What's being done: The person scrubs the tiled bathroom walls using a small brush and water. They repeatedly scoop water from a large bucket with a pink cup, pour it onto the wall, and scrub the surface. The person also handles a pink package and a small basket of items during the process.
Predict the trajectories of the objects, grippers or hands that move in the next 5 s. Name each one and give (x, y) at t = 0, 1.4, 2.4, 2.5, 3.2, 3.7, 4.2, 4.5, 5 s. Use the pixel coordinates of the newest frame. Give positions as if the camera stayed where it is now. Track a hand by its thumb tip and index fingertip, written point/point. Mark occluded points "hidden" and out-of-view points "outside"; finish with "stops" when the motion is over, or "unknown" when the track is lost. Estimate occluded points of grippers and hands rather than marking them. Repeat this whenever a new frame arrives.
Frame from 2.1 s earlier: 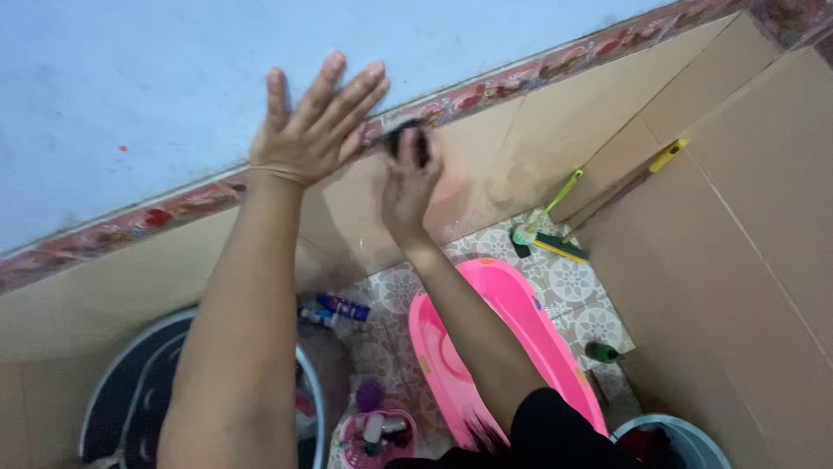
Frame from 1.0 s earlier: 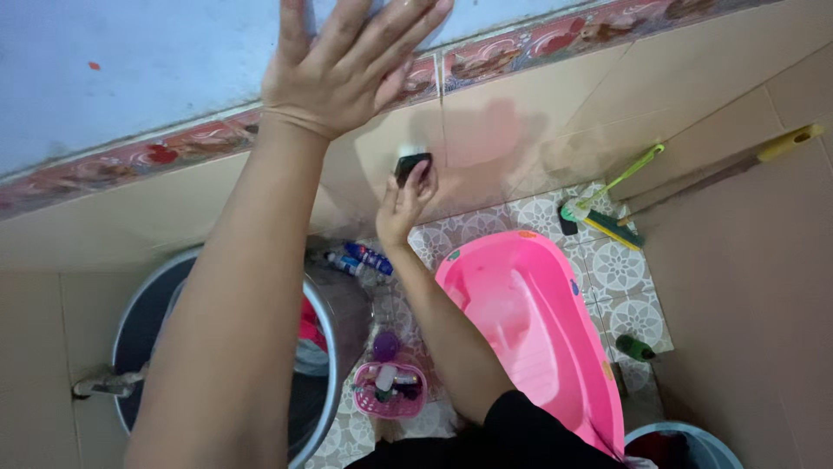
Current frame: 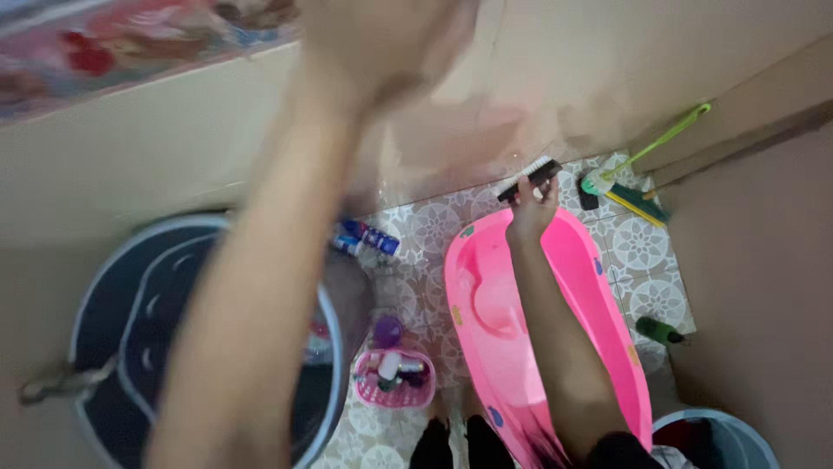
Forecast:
black scrub brush with white bristles: (527, 180) (443, 167) (351, 164) (357, 181) (415, 178) (497, 146) (718, 126) (748, 91) outside
right hand: (520, 179)/(549, 169) (445, 176)/(439, 168) (363, 190)/(345, 184) (365, 200)/(343, 193) (415, 195)/(400, 184) (511, 157)/(518, 147) (670, 124)/(743, 114) (707, 112)/(776, 97) (813, 102)/outside

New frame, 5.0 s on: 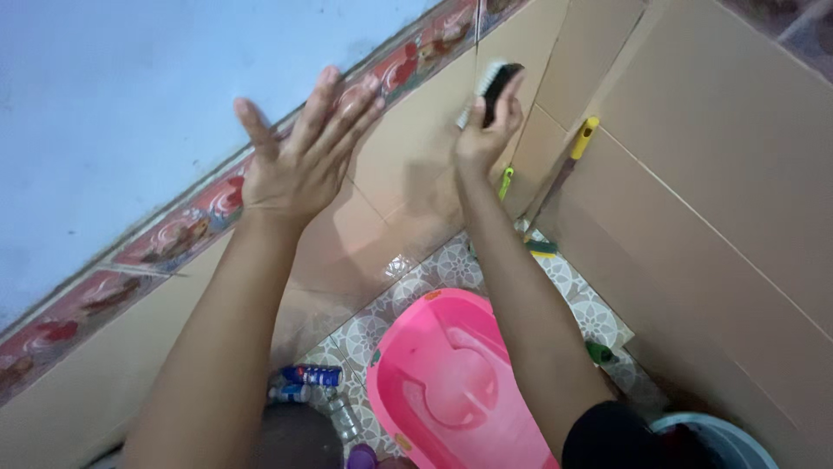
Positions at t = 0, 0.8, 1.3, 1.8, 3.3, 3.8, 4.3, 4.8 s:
black scrub brush with white bristles: (493, 91) (542, 20) (525, 85) (496, 98) (424, 119) (443, 169) (450, 168) (421, 179)
left hand: (353, 138)/(373, 95) (351, 137)/(375, 92) (350, 127)/(374, 84) (357, 125)/(382, 83) (362, 256)/(349, 218) (369, 264)/(354, 225) (371, 293)/(344, 256) (366, 322)/(334, 295)
right hand: (469, 95)/(503, 76) (516, 42)/(553, 15) (520, 83)/(560, 63) (471, 124)/(507, 101) (411, 142)/(432, 106) (435, 163)/(470, 141) (443, 167)/(480, 151) (407, 183)/(421, 165)

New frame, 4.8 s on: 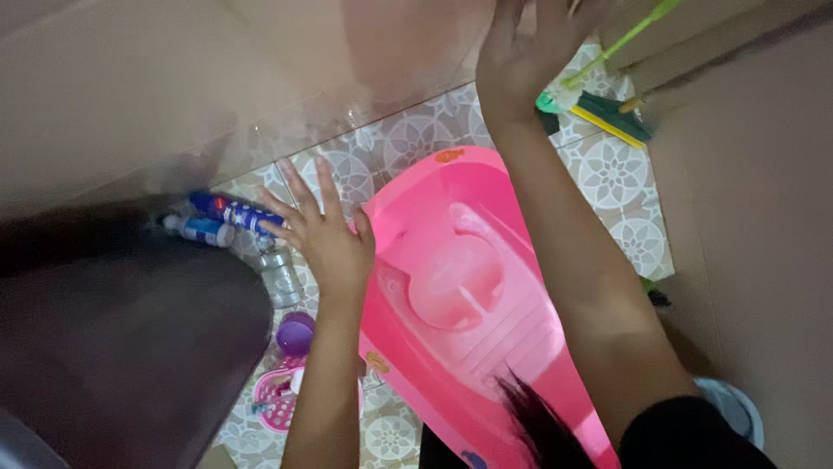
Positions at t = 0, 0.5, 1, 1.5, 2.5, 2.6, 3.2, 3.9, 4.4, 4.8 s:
black scrub brush with white bristles: outside outside (309, 41) (314, 41) hidden hidden (258, 105) (451, 55) (565, 34) (519, 53)
pink baby bathtub: (482, 319) (482, 319) (482, 319) (482, 319) (482, 319) (482, 319) (482, 319) (482, 319) (482, 319) (548, 308)
left hand: (360, 208)/(322, 158) (351, 211)/(307, 169) (343, 213)/(290, 177) (339, 207)/(281, 179) (295, 226)/(239, 217) (301, 226)/(244, 218) (321, 224)/(268, 210) (356, 214)/(304, 188) (452, 179)/(425, 150) (480, 212)/(456, 203)
right hand: outside (431, 20)/outside (332, 66)/(299, 55) (341, 75)/(308, 72) (197, 133)/(169, 124) (193, 138)/(183, 133) (285, 137)/(246, 131) (468, 78)/(433, 78) (562, 38)/(587, 21) (507, 46)/(520, 38)

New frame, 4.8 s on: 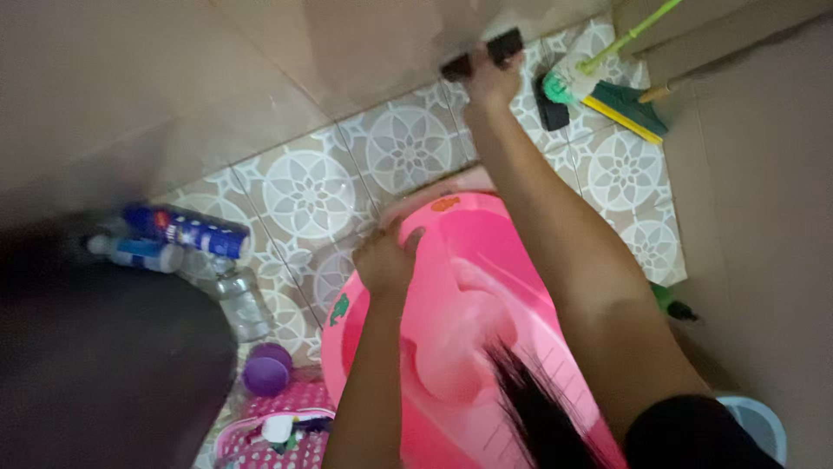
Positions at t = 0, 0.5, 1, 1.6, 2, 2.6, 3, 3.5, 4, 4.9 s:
black scrub brush with white bristles: (482, 55) (585, 18) (562, 38) (419, 173) (347, 237) stops
pink water scoop with handle: outside outside outside outside outside outside (73, 353) (77, 356) (45, 416) outside
pink baby bathtub: (475, 352) (501, 328) (507, 295) (485, 361) outside stops
left hand: (420, 229)/(394, 214) (439, 189)/(410, 174) (446, 156)/(420, 130) (333, 256)/(314, 233) outside outside outside outside outside outside
right hand: (469, 44)/(486, 37) outside (569, 30)/(581, 24) (435, 184)/(436, 150) (292, 359)/(284, 332) outside/(3, 440) (112, 372)/(117, 352) (141, 369)/(140, 355) (95, 389)/(115, 398) outside

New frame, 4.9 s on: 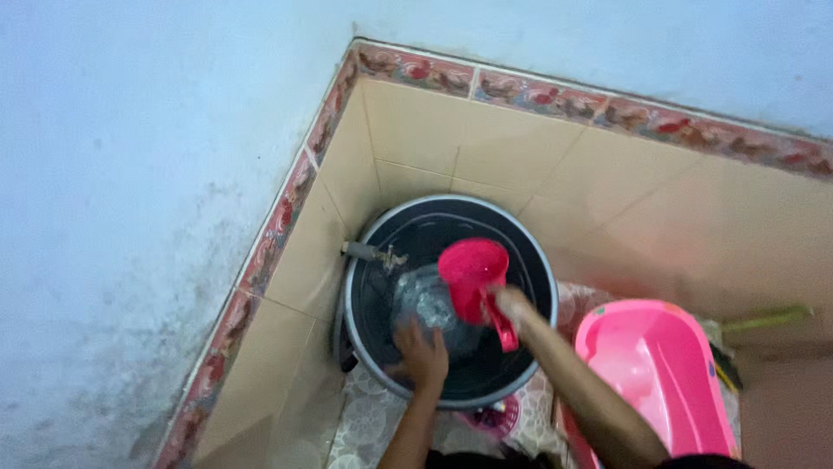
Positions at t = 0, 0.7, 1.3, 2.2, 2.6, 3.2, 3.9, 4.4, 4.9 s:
pink water scoop with handle: (474, 276) (603, 328) (728, 275) (788, 321) outside (530, 290) (461, 353) (407, 358) (465, 347)
left hand: (438, 330)/(413, 316) (548, 320)/(538, 289) (599, 324)/(595, 293) (690, 346)/(683, 314) (683, 340)/(676, 309) (422, 365)/(412, 348) (407, 400)/(398, 384) (400, 404)/(389, 388) (415, 384)/(411, 375)
right hand: (487, 286)/(481, 296) (616, 343)/(597, 348) (709, 290)/(688, 295) (722, 326)/(724, 335) (793, 339)/(806, 347) (516, 341)/(516, 336) (439, 378)/(444, 381) (417, 372)/(424, 379) (481, 399)/(484, 407)

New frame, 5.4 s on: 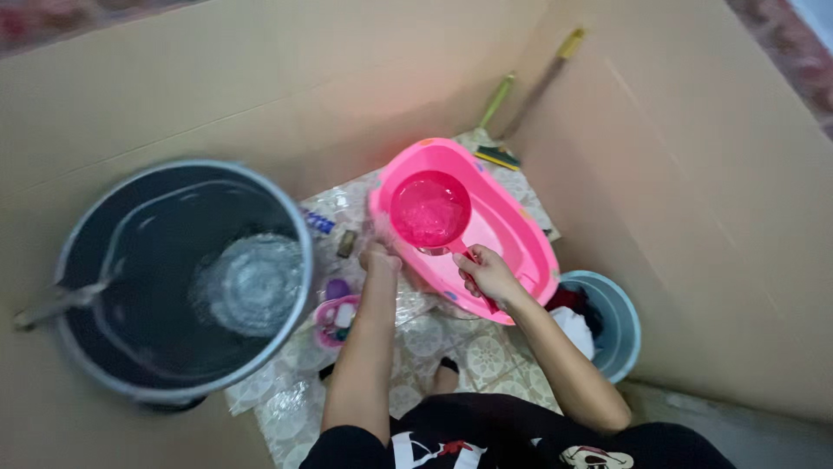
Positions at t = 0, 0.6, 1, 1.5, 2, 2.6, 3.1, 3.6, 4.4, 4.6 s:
pink water scoop with handle: (429, 211) (529, 202) (537, 17) (576, 6) (572, 57) (651, 79) (649, 121) (673, 207) (559, 195) (557, 195)
left hand: (369, 232)/(380, 230) (444, 205)/(438, 203) (464, 95)/(449, 51) (490, 56)/(484, 17) (507, 106)/(508, 70) (545, 118)/(546, 83) (558, 165)/(562, 134) (564, 163)/(569, 131) (535, 205)/(537, 184) (586, 224)/(594, 207)
right hand: (454, 256)/(458, 265) (521, 247)/(518, 254) (510, 100)/(511, 116) (555, 87)/(551, 93) (530, 123)/(528, 127) (620, 131)/(616, 133) (597, 155)/(586, 157) (607, 212)/(604, 209) (547, 225)/(537, 229) (584, 249)/(579, 248)

